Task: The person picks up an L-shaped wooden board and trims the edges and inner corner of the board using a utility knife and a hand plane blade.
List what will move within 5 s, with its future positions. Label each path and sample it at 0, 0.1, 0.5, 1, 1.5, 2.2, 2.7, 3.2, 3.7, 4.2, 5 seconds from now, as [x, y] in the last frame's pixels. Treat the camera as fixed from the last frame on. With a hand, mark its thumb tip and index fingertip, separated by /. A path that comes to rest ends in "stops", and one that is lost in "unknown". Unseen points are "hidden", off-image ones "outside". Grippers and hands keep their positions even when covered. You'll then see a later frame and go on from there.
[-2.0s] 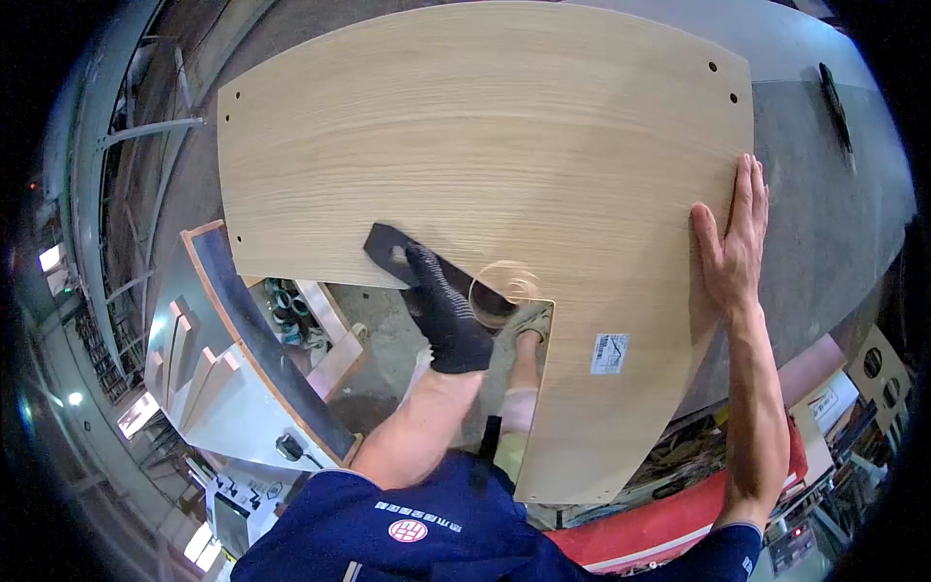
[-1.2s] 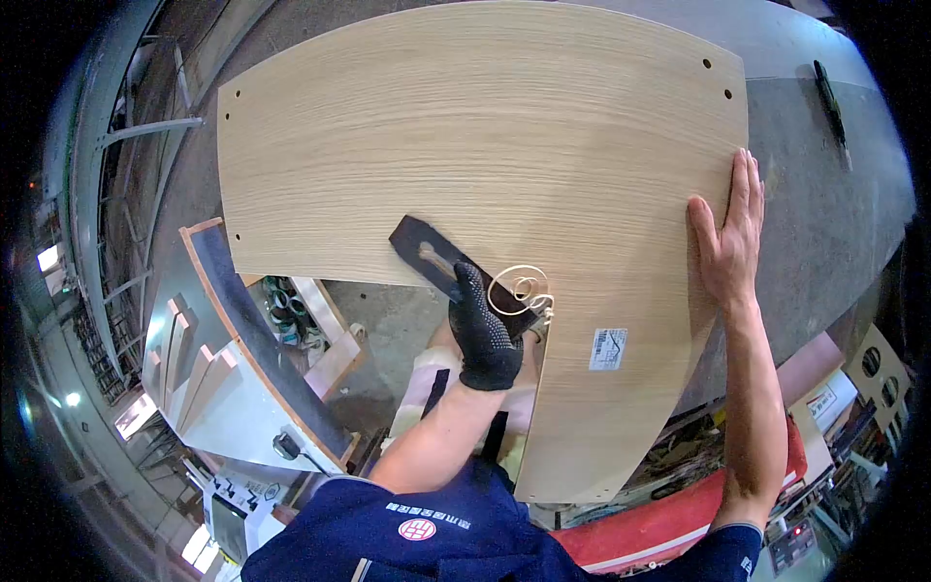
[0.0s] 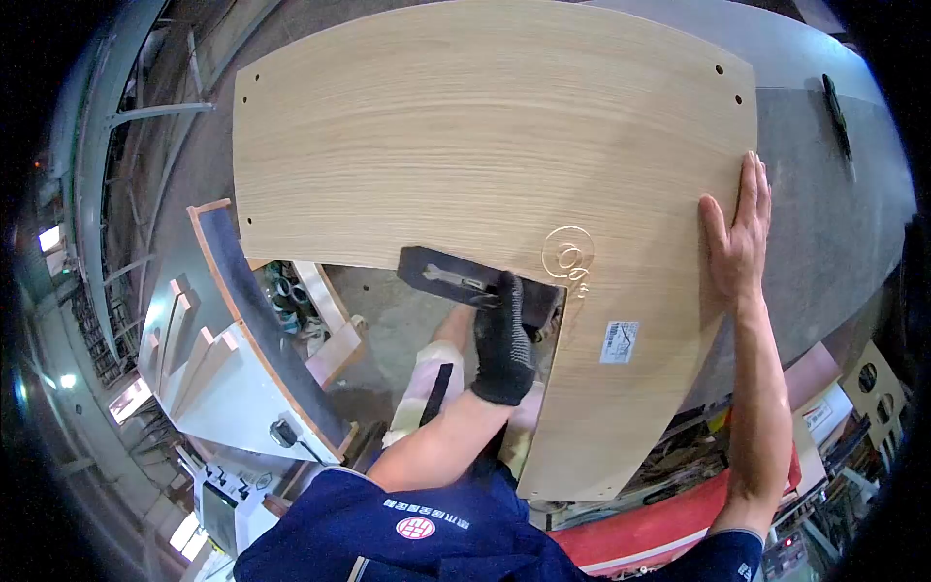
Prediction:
dark hand plane blade: [477, 285] [455, 285] [470, 265] [486, 244] [483, 270] [490, 245] [477, 257] [485, 250] [540, 275] [542, 274] [547, 279]
left hand: [501, 277]/[522, 271] [494, 282]/[509, 278] [500, 269]/[512, 278] [518, 249]/[522, 247] [509, 276]/[525, 281] [490, 244]/[513, 232] [491, 257]/[514, 258] [497, 255]/[515, 259] [528, 305]/[522, 311] [546, 291]/[543, 305] [555, 298]/[540, 319]

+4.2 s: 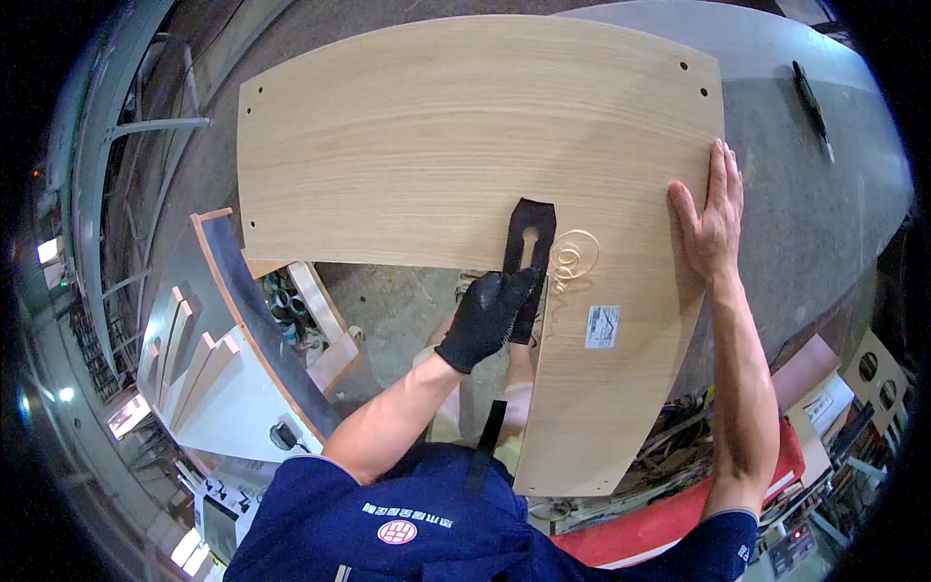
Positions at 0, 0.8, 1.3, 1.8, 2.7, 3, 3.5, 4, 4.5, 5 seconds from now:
L-shaped wooden board: [498, 172] [494, 169] [492, 168] [497, 166] [506, 162] [507, 164] [508, 173] [541, 169] [533, 156] [550, 158]
dark hand plane blade: [525, 266] [530, 270] [542, 265] [541, 256] [555, 242] [579, 244] [553, 291] [581, 287] [578, 288] [559, 324]
left hand: [529, 280]/[528, 296] [537, 285]/[525, 308] [542, 281]/[544, 298] [524, 275]/[523, 290] [551, 273]/[543, 282] [563, 273]/[556, 282] [572, 285]/[561, 292] [598, 298]/[597, 269] [602, 296]/[562, 288] [582, 326]/[562, 336]

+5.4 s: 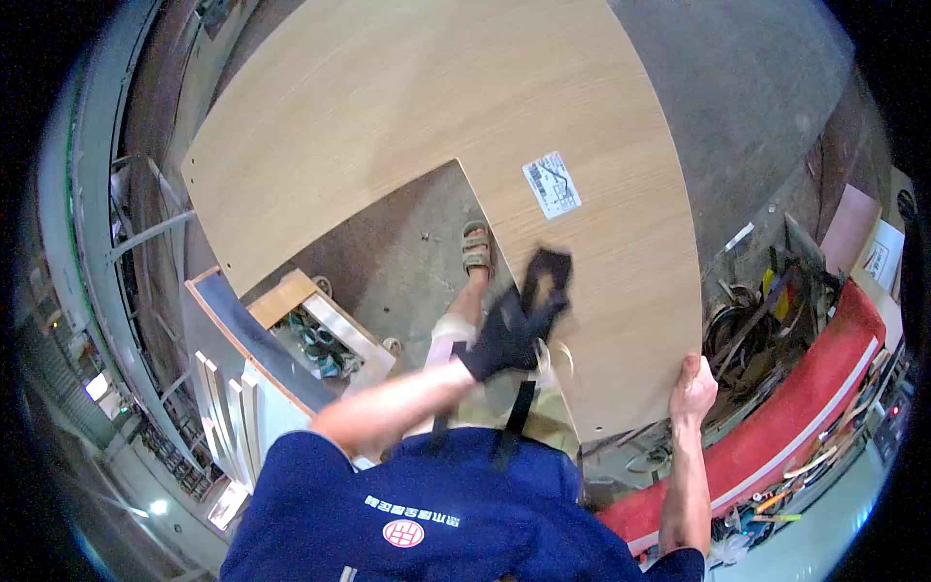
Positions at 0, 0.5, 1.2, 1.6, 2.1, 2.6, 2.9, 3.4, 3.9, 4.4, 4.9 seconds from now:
L-shaped wooden board: [444, 90] [458, 89] [593, 94] [631, 136] [638, 167] [655, 186] [648, 190] [655, 189] [662, 149] [651, 136] [621, 80]
dark hand plane blade: [541, 303] [580, 380] [626, 368] [615, 379] [620, 390] [624, 393] [616, 412] [627, 426] [625, 434] [703, 341] [786, 50]
left hand: [560, 322]/[556, 299] [602, 378]/[581, 364] [631, 370]/[630, 347] [622, 388]/[607, 384] [626, 393]/[608, 398] [632, 398]/[617, 399] [625, 421]/[614, 417] [633, 427]/[623, 413] [618, 447]/[610, 438] [698, 355]/[671, 341] [777, 51]/[764, 42]
right hand: [690, 354]/[686, 369] [713, 373]/[703, 389] [727, 387]/[711, 398] [709, 421]/[714, 409] [705, 419]/[695, 395] [704, 420]/[694, 398] [704, 422]/[693, 400] [705, 423]/[690, 403] [658, 432]/[646, 423] [673, 433]/[660, 419] [698, 406]/[681, 394]

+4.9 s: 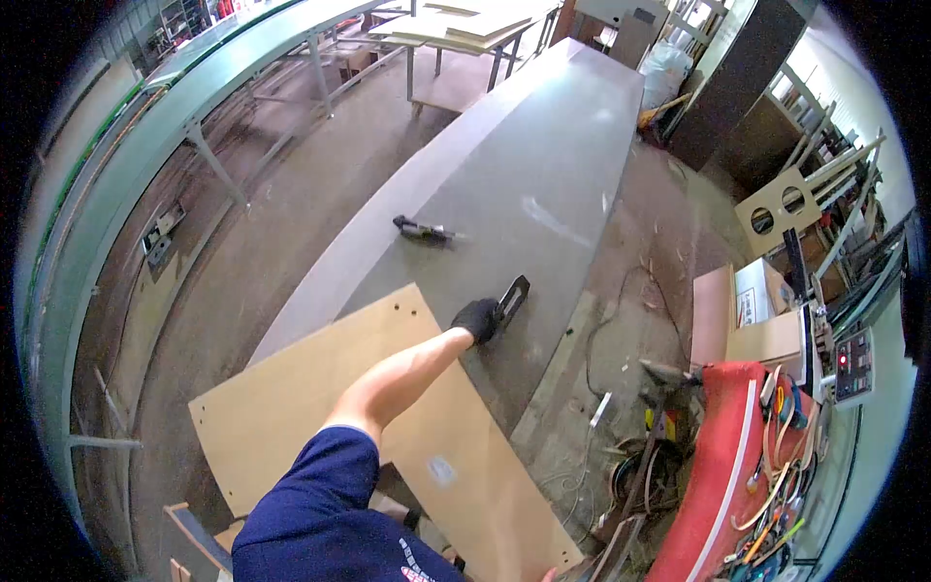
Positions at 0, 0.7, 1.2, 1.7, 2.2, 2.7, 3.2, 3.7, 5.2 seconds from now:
L-shaped wooden board: [381, 415] [390, 419] [380, 446] [376, 450] [401, 463] stops
black utility knife: [425, 230] [442, 254] outside outside outside outside outside outside outside
left hand: [499, 316]/[493, 311] [449, 269]/[436, 259] outside/[404, 572] outside outside outside outside outside outside
right hand: [546, 551]/[535, 550] [546, 537]/[540, 534] outside/[516, 574] [533, 579]/[520, 572] [528, 581]/[518, 577] outside outside outside outside

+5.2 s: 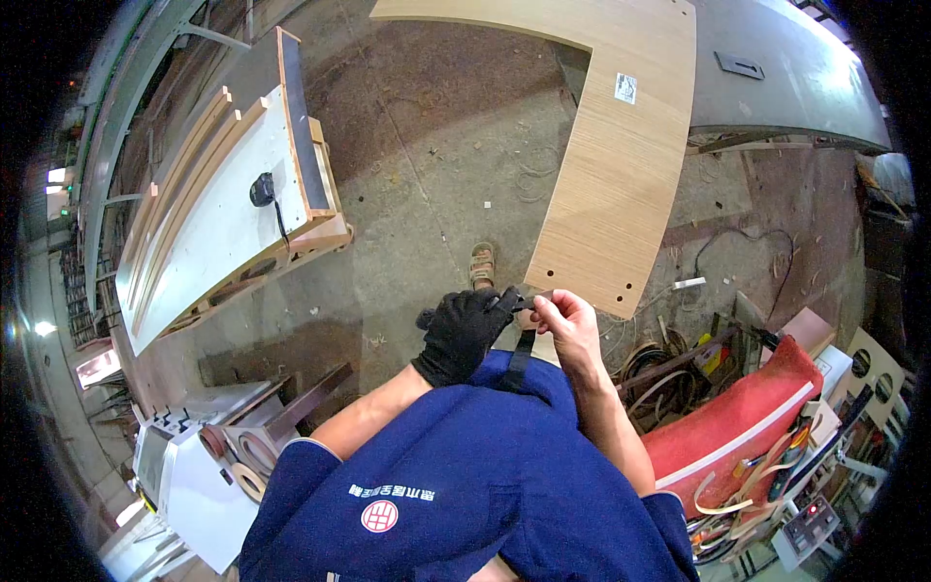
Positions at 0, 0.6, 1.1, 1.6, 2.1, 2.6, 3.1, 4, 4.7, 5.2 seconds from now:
L-shaped wooden board: [608, 41] [608, 41] [607, 51] [609, 47] [607, 47] [605, 41] [601, 35] [597, 22] [588, 14] [586, 13]
black utility knife: [483, 308] [461, 285] [493, 294] [495, 293] [507, 298] [517, 227] [547, 137] [562, 63] [565, 55] [562, 55]
left hand: [501, 324]/[510, 298] [477, 296]/[484, 276] [512, 302]/[514, 279] [515, 301]/[522, 282] [528, 298]/[533, 285] [534, 235]/[546, 213] [562, 145]/[573, 126] [576, 67]/[585, 49] [584, 60]/[590, 48] [584, 59]/[587, 46]
right hand: [538, 299]/[535, 304] [565, 312]/[557, 308] [582, 289]/[571, 291] [622, 301]/[606, 295] [597, 288]/[587, 286] [590, 288]/[578, 287] [591, 290]/[575, 291] [613, 294]/[615, 307] [608, 71]/[609, 52] [606, 70]/[606, 48]

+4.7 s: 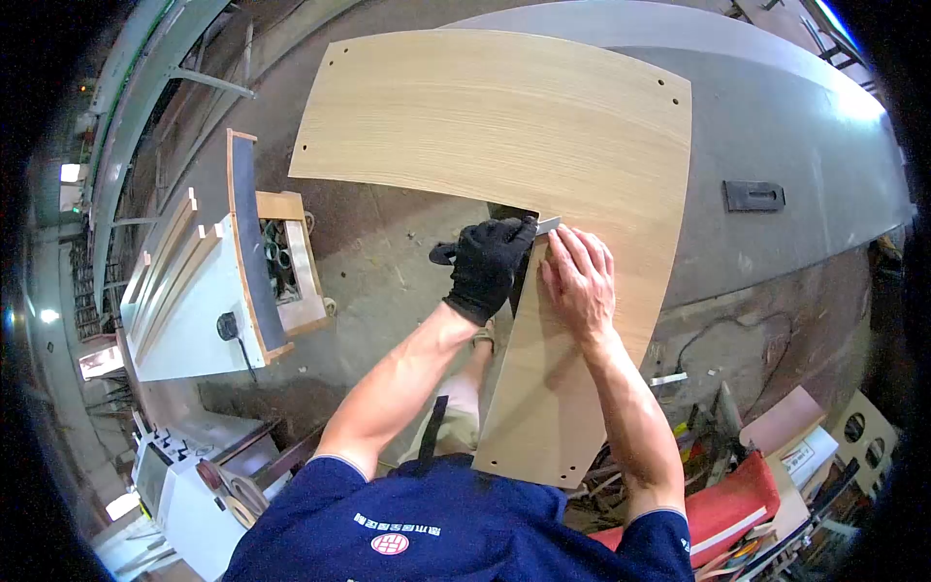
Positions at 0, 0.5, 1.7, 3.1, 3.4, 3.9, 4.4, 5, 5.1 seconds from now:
L-shaped wooden board: [538, 163] [537, 159] [532, 153] [529, 160] [521, 156] [514, 150] [512, 148] stops
black utility knife: [495, 240] [491, 238] [484, 240] [355, 216] [346, 214] [291, 211] [296, 234] [330, 255] [342, 232]
left hand: [520, 246]/[531, 226] [521, 241]/[528, 220] [516, 238]/[517, 215] [367, 197]/[361, 185] [351, 196]/[347, 185] [300, 191]/[296, 182] [294, 217]/[294, 218] [343, 249]/[341, 242] [352, 226]/[342, 213]
right hand: [549, 263]/[555, 235] [546, 261]/[553, 226] [533, 250]/[544, 213] [535, 251]/[554, 211] stops

